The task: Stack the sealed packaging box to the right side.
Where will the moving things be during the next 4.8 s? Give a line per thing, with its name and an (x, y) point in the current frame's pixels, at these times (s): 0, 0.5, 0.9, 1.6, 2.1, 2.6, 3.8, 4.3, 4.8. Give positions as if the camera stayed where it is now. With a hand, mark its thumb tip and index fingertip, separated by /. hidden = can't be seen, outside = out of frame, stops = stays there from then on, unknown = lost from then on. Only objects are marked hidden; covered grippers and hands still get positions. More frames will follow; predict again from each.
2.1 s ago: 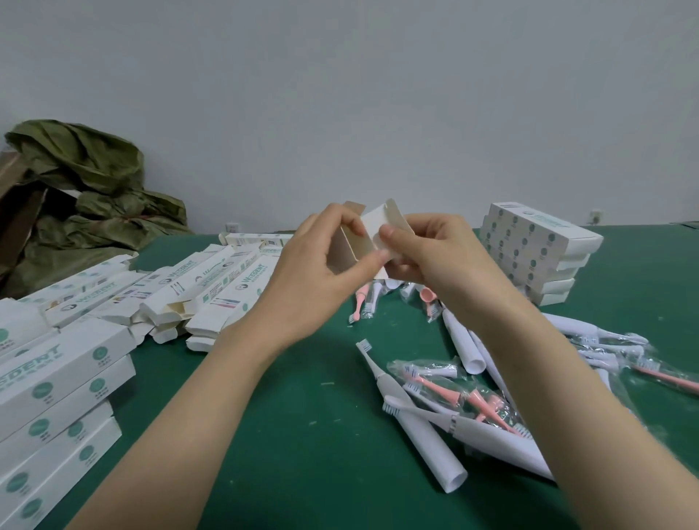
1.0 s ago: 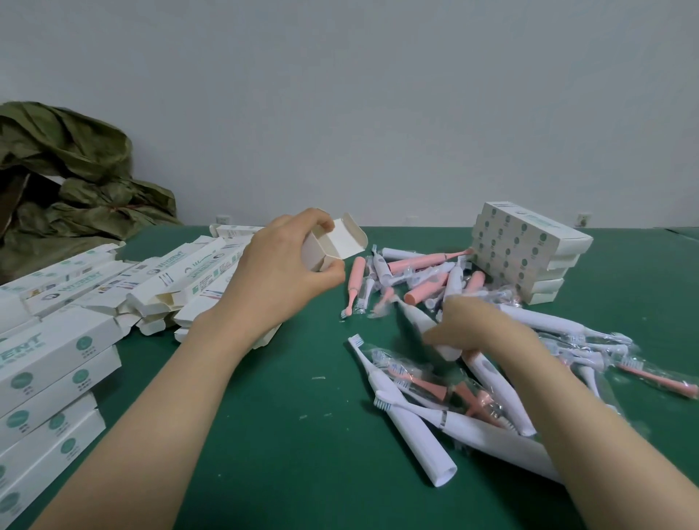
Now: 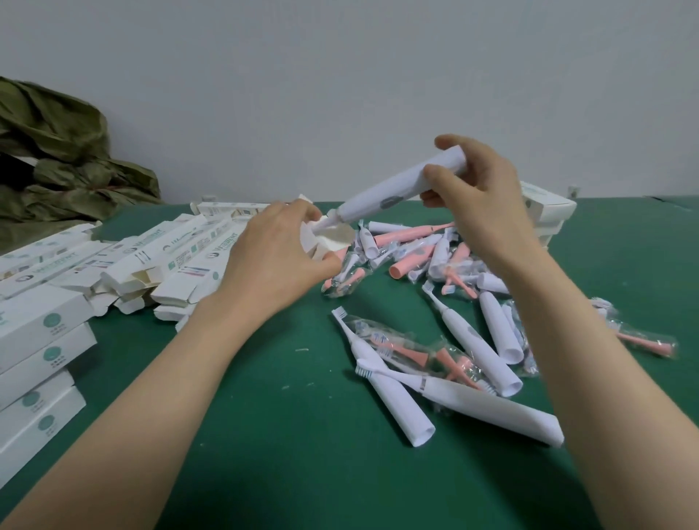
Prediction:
white toothbrush box: (257, 271) (284, 275) (269, 272) (270, 270) (291, 263) (299, 269) (290, 270) (305, 262) (307, 268)
wrapped white brush head: (379, 334) (379, 334) (373, 332) (359, 201) (346, 208) (351, 227) hidden hidden hidden
wrapped white brush head: (395, 357) (395, 357) (395, 357) (395, 357) (395, 357) (395, 357) (370, 292) (377, 215) (361, 223)
left hand: (333, 252)/(321, 217) (348, 243)/(333, 206) (320, 227)/(309, 193) (341, 261)/(334, 221) (345, 254)/(332, 208) (355, 265)/(350, 209) (351, 259)/(334, 206) (361, 267)/(349, 205) (368, 269)/(349, 200)
right hand: (429, 168)/(431, 137) (348, 215)/(339, 217) (365, 324)/(369, 319) (389, 187)/(396, 189) (369, 215)/(377, 209) (354, 222)/(359, 209) (367, 290)/(370, 288) (381, 214)/(388, 201) (367, 223)/(373, 195)

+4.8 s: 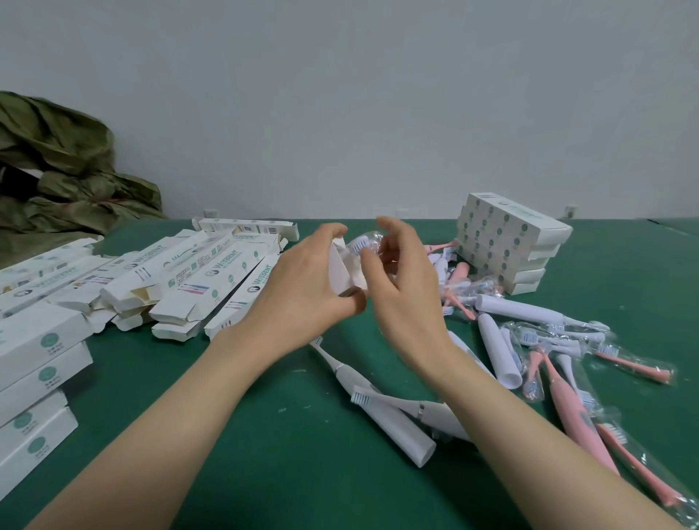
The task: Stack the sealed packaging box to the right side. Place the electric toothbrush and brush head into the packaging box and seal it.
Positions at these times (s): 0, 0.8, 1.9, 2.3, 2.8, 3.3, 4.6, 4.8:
white toothbrush box: (306, 290) (300, 308) (298, 300) (286, 300) (326, 278) (455, 147) (523, 201) (523, 201)
white toothbrush box: (242, 297) (242, 297) (242, 297) (242, 297) (242, 297) (242, 297) (242, 297) (261, 279)
left hand: (367, 292)/(349, 223) (391, 334)/(378, 220) (362, 309)/(352, 260) (348, 279)/(351, 259) (356, 305)/(353, 241) (326, 307)/(312, 284) (314, 303)/(314, 321) (285, 300)/(261, 272)
right hand: (366, 247)/(373, 219) (385, 271)/(364, 275) (367, 259)/(347, 258) (350, 268)/(365, 231) (334, 304)/(346, 253) (475, 177)/(513, 150) (486, 226)/(506, 203) (387, 298)/(384, 279)

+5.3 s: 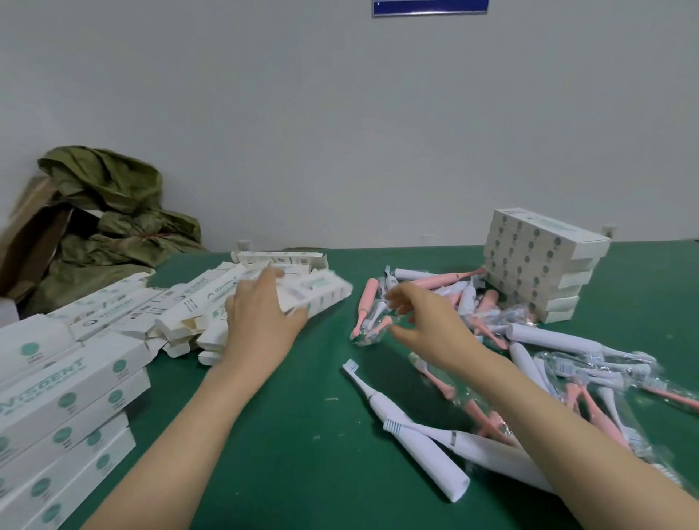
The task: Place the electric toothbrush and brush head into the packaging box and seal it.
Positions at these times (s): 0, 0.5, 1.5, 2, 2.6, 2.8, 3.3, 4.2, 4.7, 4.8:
white toothbrush box: (295, 297) (368, 251) (357, 259) (343, 250) (353, 252) (360, 291) (360, 300) (292, 307) (246, 311) (231, 315)
white electric toothbrush: (408, 434) (408, 434) (408, 434) (408, 434) (408, 434) (408, 434) (408, 434) (405, 430) (405, 260) (403, 251)
left hand: (299, 304)/(281, 268) (383, 271)/(379, 205) (390, 287)/(358, 237) (360, 263)/(358, 256) (321, 264)/(294, 236) (357, 273)/(323, 228) (395, 274)/(393, 281) (346, 274)/(330, 239) (326, 278)/(322, 242) (321, 281)/(313, 242)
right hand: (388, 322)/(384, 292) (334, 288)/(336, 270) (385, 243)/(368, 239) (357, 252)/(351, 217) (423, 257)/(421, 277) (405, 251)/(413, 272) (393, 249)/(387, 275) (384, 448)/(411, 413) (399, 259)/(391, 266) (399, 256)/(397, 260)

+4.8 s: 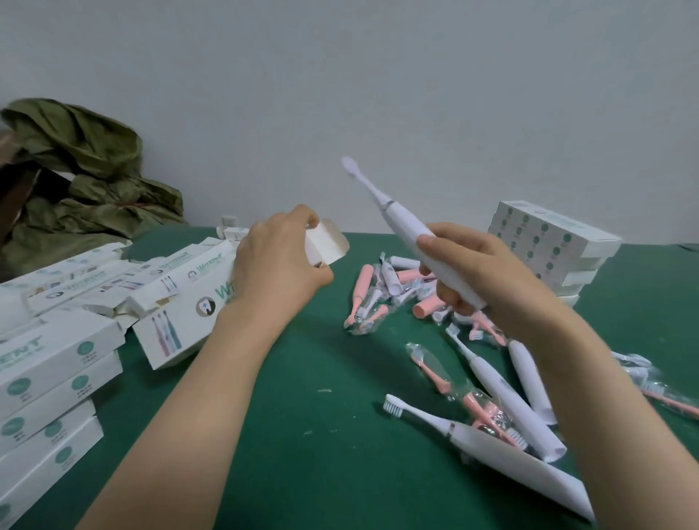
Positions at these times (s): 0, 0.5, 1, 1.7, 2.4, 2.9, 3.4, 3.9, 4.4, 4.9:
white toothbrush box: (224, 297) (279, 298) (309, 305) (296, 293) (336, 296) (341, 291) (331, 291) (341, 291) (343, 291) (346, 294)
white electric toothbrush: (417, 236) (408, 249) (339, 239) (325, 243) hidden hidden hidden (369, 268) (377, 276) hidden
wrapped white brush head: (370, 302) (370, 302) (370, 302) (381, 282) (400, 235) (398, 224) (370, 268) hidden hidden hidden
wrapped white brush head: hidden hidden (515, 311) (515, 311) (515, 311) (515, 311) (515, 311) (499, 312) (467, 240) (396, 239)
left hand: (321, 264)/(314, 220) (369, 289)/(362, 244) (368, 251)/(348, 216) (354, 250)/(334, 215) (392, 283)/(378, 235) (404, 286)/(386, 226) (381, 274)/(371, 220) (403, 278)/(376, 217) (412, 288)/(388, 228) (414, 297)/(396, 237)
right hand: (414, 241)/(409, 246) (440, 232)/(444, 213) (395, 219)/(380, 214) (392, 283)/(383, 284) (394, 242)/(397, 234) (394, 229)/(417, 194) (389, 260)/(353, 255) (512, 313)/(513, 313) (488, 211)/(484, 225) (405, 232)/(398, 226)

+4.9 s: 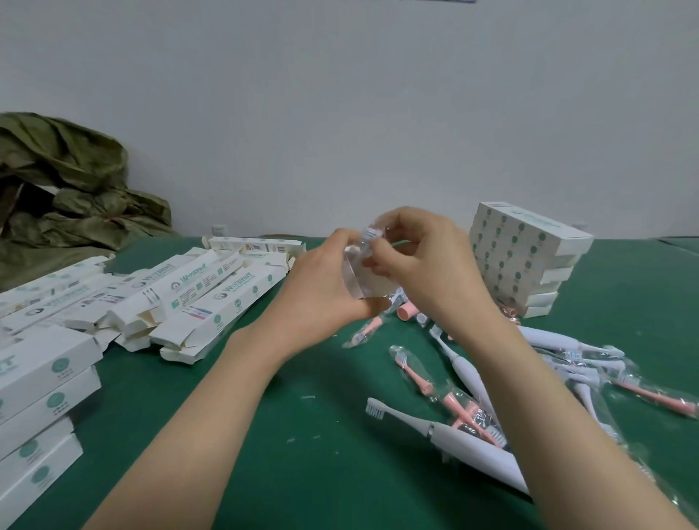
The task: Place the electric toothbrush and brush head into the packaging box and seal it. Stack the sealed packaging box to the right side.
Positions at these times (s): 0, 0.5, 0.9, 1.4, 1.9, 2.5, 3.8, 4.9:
white toothbrush box: (322, 301) (309, 305) (312, 304) (311, 300) (311, 291) (326, 268) (306, 286) (306, 286)
white toothbrush box: (218, 304) (218, 304) (218, 304) (218, 304) (218, 304) (218, 304) (231, 282) (289, 168)
left hand: (390, 301)/(371, 242) (369, 280)/(354, 222) (373, 312)/(350, 221) (364, 253)/(349, 243) (363, 286)/(335, 258) (307, 318)/(280, 278) (240, 294)/(218, 272) (341, 215)/(327, 167)
right hand: (378, 238)/(371, 232) (362, 256)/(329, 251) (377, 239)/(375, 265) (361, 233)/(333, 242) (364, 251)/(347, 231) (402, 244)/(391, 258) (378, 318)/(387, 336) (384, 228)/(349, 271)

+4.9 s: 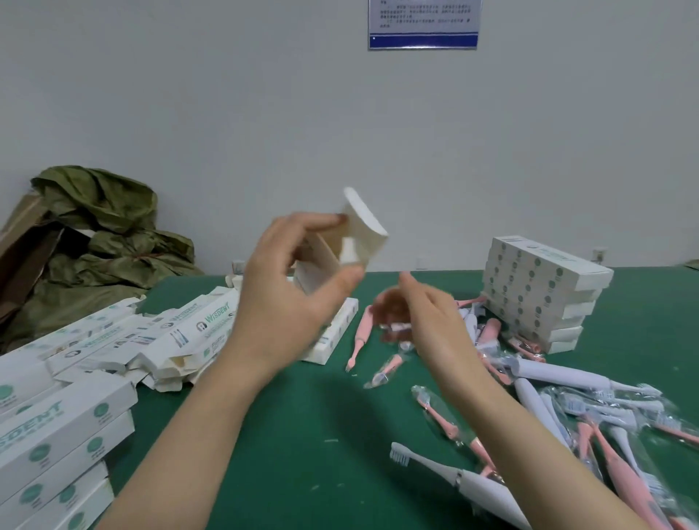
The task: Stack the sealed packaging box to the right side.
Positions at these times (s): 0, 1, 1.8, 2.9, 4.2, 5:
white toothbrush box: (328, 257) (304, 323) (336, 256) (368, 321) (259, 308) (293, 334)
pink electric toothbrush: (362, 333) (362, 333) (362, 333) (362, 333) (362, 336) (418, 237)
left hand: (362, 266)/(348, 223) (395, 311)/(377, 269) (374, 246)/(319, 200) (376, 284)/(390, 297) (315, 304)/(314, 262) (351, 310)/(339, 279)
right hand: (401, 272)/(369, 314) (392, 277)/(364, 258) (420, 267)/(408, 279) (406, 273)/(388, 274) (359, 325)/(365, 327) (412, 240)/(402, 242)

